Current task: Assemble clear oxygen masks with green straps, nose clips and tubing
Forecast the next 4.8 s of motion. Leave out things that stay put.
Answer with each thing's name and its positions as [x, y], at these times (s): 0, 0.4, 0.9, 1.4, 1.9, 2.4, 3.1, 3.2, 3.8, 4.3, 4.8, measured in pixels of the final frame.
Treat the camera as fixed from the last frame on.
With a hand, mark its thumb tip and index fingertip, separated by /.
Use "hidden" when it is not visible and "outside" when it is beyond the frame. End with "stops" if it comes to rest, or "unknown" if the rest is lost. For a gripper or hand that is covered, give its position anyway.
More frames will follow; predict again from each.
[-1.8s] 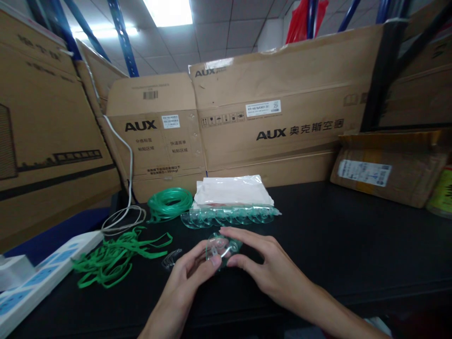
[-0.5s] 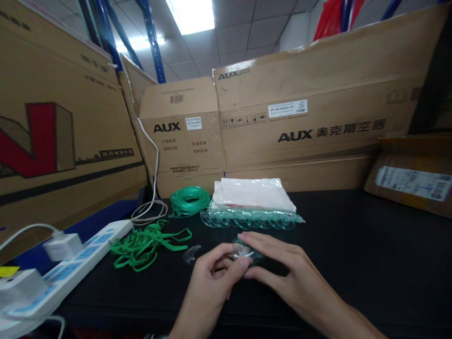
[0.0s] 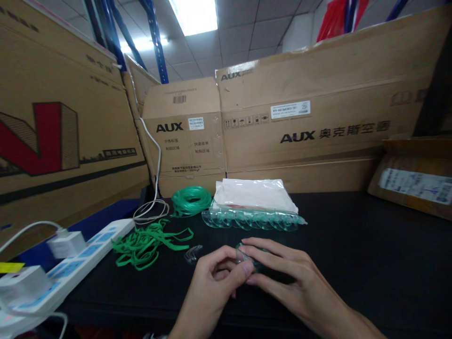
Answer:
clear oxygen mask with metal nose clip: [247, 257] [254, 255] [252, 257] [253, 258] [252, 259] [268, 239] [293, 243] [292, 243] [288, 251] [284, 256] [286, 261]
green elastic strap: hidden hidden [152, 236] [148, 219] [154, 220] [202, 226] [256, 253] stops
left hand: [254, 264]/[251, 267] [231, 258]/[239, 260] [172, 245]/[175, 243] [156, 222]/[151, 210] [162, 224]/[164, 205] [202, 246]/[210, 223] [240, 258]/[240, 248] [236, 255]/[236, 245] [220, 247]/[231, 237] [218, 251]/[235, 244] [232, 249]/[235, 241]
right hand: [250, 277]/[236, 254] [251, 264]/[243, 242] [249, 268]/[240, 245] [249, 271]/[241, 245] [249, 272]/[239, 244] [264, 249]/[260, 226] [297, 238]/[284, 224] [296, 240]/[283, 225] [291, 249]/[274, 234] [287, 257]/[269, 239] [286, 262]/[269, 244]

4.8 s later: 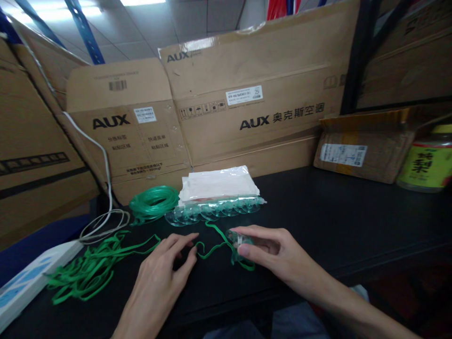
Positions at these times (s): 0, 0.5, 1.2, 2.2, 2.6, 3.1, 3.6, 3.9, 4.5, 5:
clear oxygen mask with metal nose clip: [240, 247] [238, 255] [239, 243] [238, 235] [240, 232] [239, 234] [235, 249] [235, 251] [238, 258] [237, 262]
green elastic strap: [219, 242] [215, 241] [212, 278] [216, 242] [227, 237] [223, 239] [219, 241] [220, 242] [222, 252] [223, 253]
left hand: [195, 247]/[200, 238] [197, 249]/[196, 256] [186, 247]/[198, 236] [218, 231]/[222, 231] [223, 238]/[228, 237] [225, 244]/[236, 235] [227, 242]/[225, 224] [230, 244]/[229, 237] [230, 250]/[239, 236] [229, 254]/[237, 245]
right hand: [237, 249]/[227, 233] [232, 258]/[223, 241] [236, 245]/[226, 230] [237, 226]/[229, 219] [240, 222]/[231, 215] [238, 226]/[232, 218] [240, 239]/[241, 228] [236, 243]/[233, 240] [236, 248]/[233, 253] [237, 249]/[233, 253]

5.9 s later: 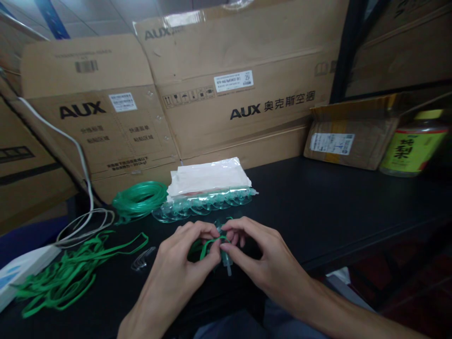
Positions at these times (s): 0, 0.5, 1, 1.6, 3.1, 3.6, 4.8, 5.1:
clear oxygen mask with metal nose clip: [224, 247] [227, 243] [223, 240] [224, 232] [247, 226] [249, 216] stops
green elastic strap: [208, 246] [211, 243] [216, 234] [202, 245] [225, 265] [217, 259] [252, 272] [251, 273]
left hand: [214, 241]/[219, 239] [216, 241]/[218, 234] [212, 238]/[211, 231] [213, 237]/[219, 234] [226, 218]/[230, 221] [215, 202]/[223, 202] [223, 225]/[234, 221] [224, 224]/[233, 221]
right hand: [222, 246]/[220, 238] [235, 229]/[233, 237] [255, 209]/[254, 215] [234, 222]/[228, 216] [246, 209]/[241, 211] [252, 206]/[243, 202] [255, 206]/[251, 206] [254, 207]/[247, 205]

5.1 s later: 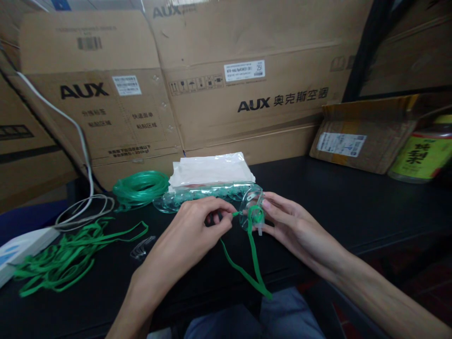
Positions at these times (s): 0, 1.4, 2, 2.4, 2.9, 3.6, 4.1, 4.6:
clear oxygen mask with metal nose clip: [252, 211] [244, 221] [250, 241] [257, 236] [248, 235] [242, 247] [234, 245] [236, 247]
green elastic strap: [254, 268] [228, 271] [223, 271] [217, 256] [223, 221] [233, 228] [228, 226] [227, 227]
left hand: [227, 217]/[237, 215] [231, 211]/[235, 210] [240, 217]/[244, 217] [226, 211]/[236, 207] [228, 220]/[237, 196] [241, 234]/[247, 227] [233, 227]/[238, 223] [238, 228]/[242, 227]
right hand: [261, 202]/[254, 199] [262, 206]/[245, 206] [248, 220]/[246, 221] [250, 215]/[250, 220] [250, 217]/[251, 225] [249, 226]/[247, 235] [250, 223]/[248, 229] [245, 228]/[239, 225]

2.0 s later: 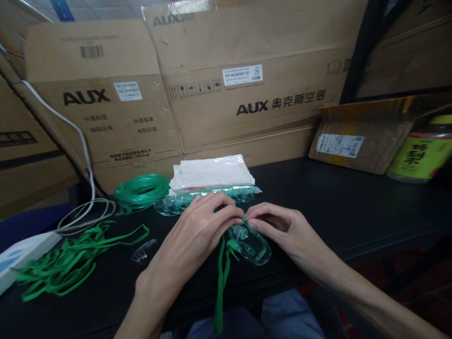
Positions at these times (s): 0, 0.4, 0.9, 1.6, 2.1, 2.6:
clear oxygen mask with metal nose clip: [250, 243] [256, 238] [248, 237] [242, 249] [234, 247] [236, 249]
green elastic strap: [223, 273] [218, 259] [223, 223] [232, 231] [228, 229] [227, 229]
left hand: [239, 220]/[243, 220] [226, 214]/[236, 210] [228, 223]/[237, 199] [241, 236]/[246, 230] [233, 229]/[237, 225] [237, 230]/[242, 229]
right hand: [247, 223]/[246, 224] [249, 217]/[250, 222] [250, 220]/[251, 227] [249, 228]/[246, 237] [250, 225]/[248, 232] [245, 231]/[239, 228]

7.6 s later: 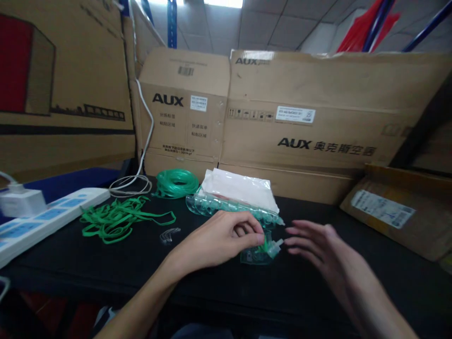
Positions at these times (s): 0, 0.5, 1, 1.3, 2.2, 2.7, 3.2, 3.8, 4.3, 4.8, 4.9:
clear oxygen mask with metal nose clip: [260, 250] [280, 242] [282, 252] [281, 254] [282, 251] [286, 251] [283, 253] [281, 253] [284, 253] [302, 255] [321, 253]
green elastic strap: [266, 246] [268, 240] [245, 245] [244, 246] [246, 244] [250, 244] [246, 246] [244, 248] [247, 248] [267, 249] [289, 246]
coil of green tubing: [177, 181] [177, 181] [179, 181] [176, 179] [157, 156] [166, 144] [177, 180] [176, 179] [174, 166] [178, 159] [179, 157]
left hand: [264, 239]/[262, 240] [275, 248]/[280, 244] [195, 171]/[194, 174] [190, 190]/[187, 186] [156, 138]/[164, 146] [163, 131]/[171, 135] [194, 185]/[186, 190] [191, 194]/[193, 190] [176, 153]/[175, 156] unknown

